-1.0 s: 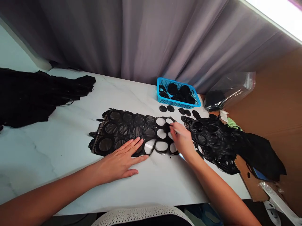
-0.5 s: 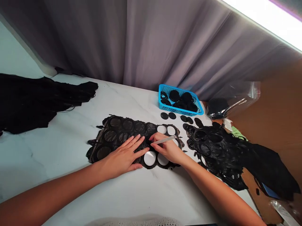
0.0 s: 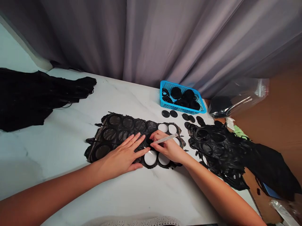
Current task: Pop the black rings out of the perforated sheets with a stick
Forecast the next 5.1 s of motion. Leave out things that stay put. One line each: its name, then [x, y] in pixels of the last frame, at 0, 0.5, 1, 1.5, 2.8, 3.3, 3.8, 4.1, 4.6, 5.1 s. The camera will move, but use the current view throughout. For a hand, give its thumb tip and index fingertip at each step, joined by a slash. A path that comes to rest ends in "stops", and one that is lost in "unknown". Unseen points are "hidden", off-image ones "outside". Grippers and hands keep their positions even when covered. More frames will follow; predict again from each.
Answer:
thin white stick: [165, 139] [157, 164] [165, 139] [157, 162] [162, 125] [170, 117] [149, 124] [149, 123] [149, 123] [142, 138]
black fabric disc: [151, 126] [151, 126] [151, 126] [151, 126] [148, 125] [163, 114] hidden hidden hidden hidden
left hand: [142, 166]/[150, 149] [142, 166]/[150, 150] [142, 165]/[150, 150] [142, 165]/[151, 150] [143, 148]/[148, 134] [144, 148]/[148, 134] [135, 145]/[137, 131] [134, 148]/[137, 133] stops
right hand: [152, 144]/[155, 149] [151, 150]/[149, 153] [152, 144]/[155, 148] [154, 146]/[152, 149] [152, 129]/[153, 132] [168, 116]/[165, 118] [143, 121]/[141, 124] [138, 127]/[142, 130] [137, 129]/[141, 131] [137, 131]/[135, 133]

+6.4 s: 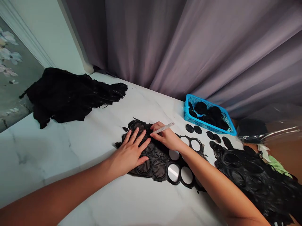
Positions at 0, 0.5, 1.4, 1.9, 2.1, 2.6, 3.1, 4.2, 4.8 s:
thin white stick: [162, 129] [175, 109] [148, 124] [165, 114] [172, 110] [147, 139] [146, 139] [166, 145] [161, 144]
black fabric disc: [149, 130] [169, 106] hidden hidden hidden hidden hidden hidden hidden
black fabric disc: [139, 127] [139, 127] [136, 126] [148, 115] [159, 111] hidden hidden hidden hidden
left hand: [148, 157]/[150, 140] [147, 158]/[149, 139] [135, 152]/[135, 135] [135, 151]/[135, 135] [134, 151]/[133, 136] [137, 177]/[134, 156] [136, 174]/[136, 158] [143, 173]/[148, 155] [143, 176]/[149, 158]
right hand: [151, 135]/[153, 137] [170, 109]/[168, 112] [139, 130]/[141, 132] [154, 117]/[153, 120] [162, 110]/[162, 113] [136, 146]/[138, 149] [134, 147]/[138, 149] [154, 146]/[152, 148] [149, 150]/[152, 153]

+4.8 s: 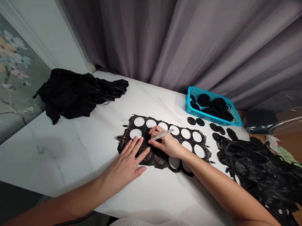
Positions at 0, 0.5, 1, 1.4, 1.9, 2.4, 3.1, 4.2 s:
thin white stick: [161, 135] [183, 119] [177, 139] [177, 138] [172, 151] [180, 162] [178, 162] [161, 156]
black fabric disc: [148, 136] [171, 116] hidden hidden hidden hidden hidden hidden
left hand: [145, 165]/[150, 149] [144, 165]/[150, 149] [153, 162]/[161, 148] unknown
right hand: [150, 141]/[153, 144] [173, 118]/[172, 121] [164, 142]/[168, 146] [164, 143]/[167, 146] [168, 139]/[166, 141] [172, 152]/[169, 155] [164, 165]/[166, 170] [148, 161]/[151, 166]

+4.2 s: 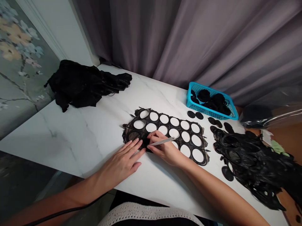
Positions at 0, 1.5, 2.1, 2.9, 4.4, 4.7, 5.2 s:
thin white stick: [161, 142] [146, 137] [145, 137] outside [219, 163] [218, 162] [221, 142]
left hand: [141, 161]/[146, 150] [128, 158]/[132, 149] [127, 158]/[133, 149] [128, 147]/[134, 144] [184, 161]/[195, 156] [182, 160]/[194, 156] [189, 157]/[196, 147]
right hand: [149, 146]/[152, 150] [134, 143]/[136, 146] [134, 143]/[136, 146] [266, 149]/[268, 158] [202, 156]/[203, 160] [217, 152]/[212, 152] [205, 139]/[207, 143]

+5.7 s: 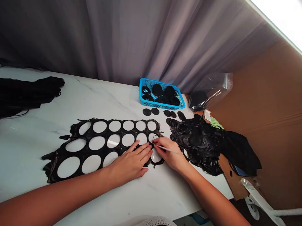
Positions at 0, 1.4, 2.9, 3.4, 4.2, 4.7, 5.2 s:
thin white stick: [167, 149] [163, 132] [191, 115] [167, 126] [166, 126] [165, 129] [153, 127]
black ring: hidden [152, 126] hidden [148, 136] [146, 137] [149, 136] hidden
left hand: [149, 167]/[153, 153] [148, 149]/[152, 138] [147, 151]/[153, 139] [148, 131]/[152, 126] [139, 120]/[152, 128] [140, 128]/[144, 123] [137, 151]/[141, 139]
right hand: [156, 147]/[154, 149] [154, 132]/[153, 133] [184, 112]/[182, 114] [156, 130]/[161, 132] [158, 131]/[163, 131] [159, 130]/[163, 131] [141, 130]/[143, 133]

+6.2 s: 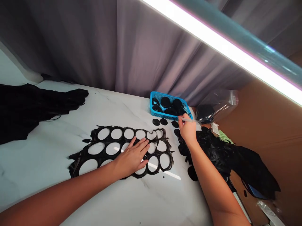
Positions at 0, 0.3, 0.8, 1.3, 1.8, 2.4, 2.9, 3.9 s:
thin white stick: [189, 121] [174, 139] [168, 151] [164, 158] [204, 134] [171, 172] [161, 191] [156, 172]
left hand: [147, 158]/[151, 147] [147, 169]/[151, 156] [145, 173]/[150, 156] [146, 172]/[151, 157] [145, 172]/[149, 156] [142, 186]/[152, 174] [142, 187]/[151, 174] [127, 191]/[137, 178]
right hand: [178, 119]/[177, 121] [161, 141]/[164, 145] [156, 153]/[160, 158] [154, 157]/[153, 160] [188, 130]/[189, 134] [157, 170]/[163, 178] [159, 173]/[155, 174] [145, 171]/[147, 175]

